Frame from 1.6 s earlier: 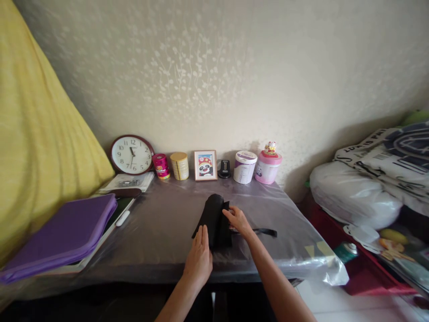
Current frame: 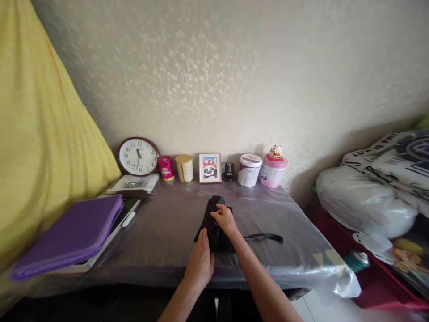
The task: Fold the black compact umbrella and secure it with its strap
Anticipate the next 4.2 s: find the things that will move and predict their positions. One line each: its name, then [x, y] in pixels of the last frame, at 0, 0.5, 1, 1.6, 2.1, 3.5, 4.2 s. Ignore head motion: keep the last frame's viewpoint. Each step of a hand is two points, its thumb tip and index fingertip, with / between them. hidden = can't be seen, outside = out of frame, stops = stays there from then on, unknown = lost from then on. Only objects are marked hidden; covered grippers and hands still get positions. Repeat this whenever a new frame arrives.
left hand: [207, 253]/[207, 229] [206, 250]/[199, 223] [203, 251]/[204, 230] stops
right hand: [212, 213]/[214, 205] [208, 212]/[205, 210] [210, 229]/[201, 226] [210, 203]/[205, 202] unknown

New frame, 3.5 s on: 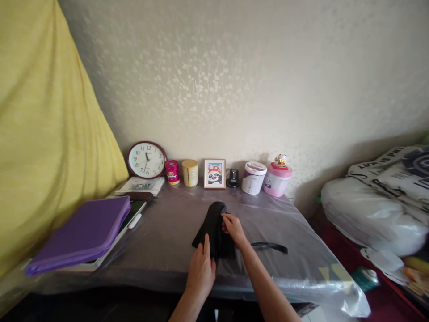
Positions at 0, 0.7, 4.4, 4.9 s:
black compact umbrella: [214, 232] [211, 229] [239, 242] [239, 245]
left hand: [207, 258]/[206, 235] [206, 260]/[207, 238] [246, 290]/[244, 283] [237, 294]/[230, 269]
right hand: [224, 218]/[220, 215] [213, 218]/[220, 211] unknown

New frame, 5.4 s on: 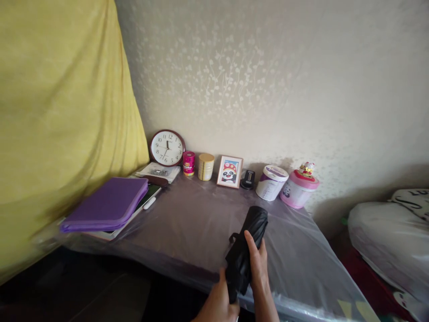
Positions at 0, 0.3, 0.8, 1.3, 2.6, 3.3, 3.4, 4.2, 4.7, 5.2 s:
black compact umbrella: [243, 253] [244, 253] [245, 254] [242, 251] [227, 237] [229, 243] stops
left hand: [243, 303]/[237, 271] [244, 300]/[243, 271] [242, 301]/[236, 260] [226, 287]/[228, 248] [218, 254]/[221, 231] [211, 261]/[227, 243] [210, 262]/[227, 245] [212, 266]/[223, 241] [213, 266]/[220, 240] [207, 267]/[225, 239]
right hand: [247, 233]/[248, 231] [251, 232]/[247, 231] [249, 232]/[247, 232] [244, 232]/[252, 229] [238, 243]/[234, 244] [237, 241]/[235, 241] [237, 241]/[235, 241] [244, 234]/[242, 232] [230, 236]/[227, 227] [230, 232]/[227, 234]

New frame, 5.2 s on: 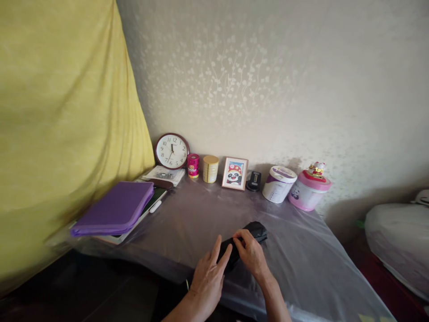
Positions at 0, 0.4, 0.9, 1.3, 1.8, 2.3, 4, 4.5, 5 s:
black compact umbrella: [234, 250] [233, 249] [235, 247] [235, 249] [235, 249] hidden [262, 234] [241, 233] [244, 246]
right hand: [236, 238]/[234, 239] [238, 237]/[234, 238] [262, 246]/[257, 252] [250, 250]/[245, 239] [260, 259]/[252, 263] [278, 259]/[273, 257] unknown

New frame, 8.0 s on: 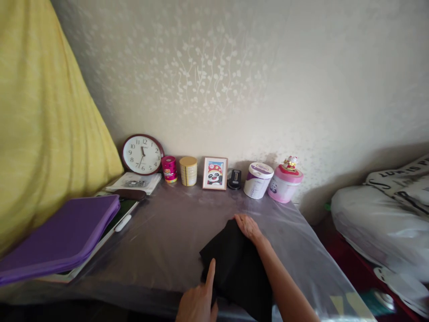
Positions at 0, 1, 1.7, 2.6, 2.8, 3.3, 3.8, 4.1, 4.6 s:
black compact umbrella: [231, 259] [228, 255] [227, 254] [227, 249] [228, 249] [227, 250] stops
left hand: [211, 303]/[212, 261] [216, 292]/[211, 258] [216, 288]/[213, 262] [222, 279]/[225, 254] [222, 280]/[226, 254] [220, 278]/[226, 254] [227, 281]/[225, 253] [217, 293]/[220, 253] [213, 297]/[219, 255]
right hand: [238, 215]/[234, 221] [251, 241]/[249, 234] [222, 231]/[225, 223] [223, 248]/[214, 244] [222, 231]/[217, 232] [233, 212]/[230, 215] [264, 247]/[263, 246] [262, 250]/[261, 247] [235, 227]/[236, 222]

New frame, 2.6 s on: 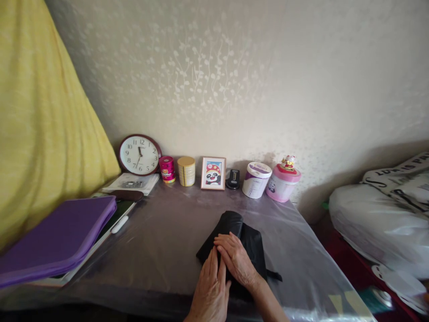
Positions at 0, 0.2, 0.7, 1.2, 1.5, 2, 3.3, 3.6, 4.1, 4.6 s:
left hand: [220, 280]/[224, 254] [220, 280]/[225, 254] [218, 279]/[224, 254] [225, 282]/[223, 253] [215, 294]/[218, 253] [211, 298]/[217, 255] [213, 283]/[224, 253] [213, 288]/[223, 253] [210, 298]/[220, 252] [210, 295]/[218, 251]
right hand: [221, 249]/[212, 244] [220, 231]/[215, 232] [232, 212]/[228, 215] [263, 247]/[261, 245] [260, 249]/[259, 246] [233, 227]/[235, 221] [226, 252]/[218, 245] [227, 225]/[221, 221] [241, 212]/[236, 211] [253, 224]/[251, 219]

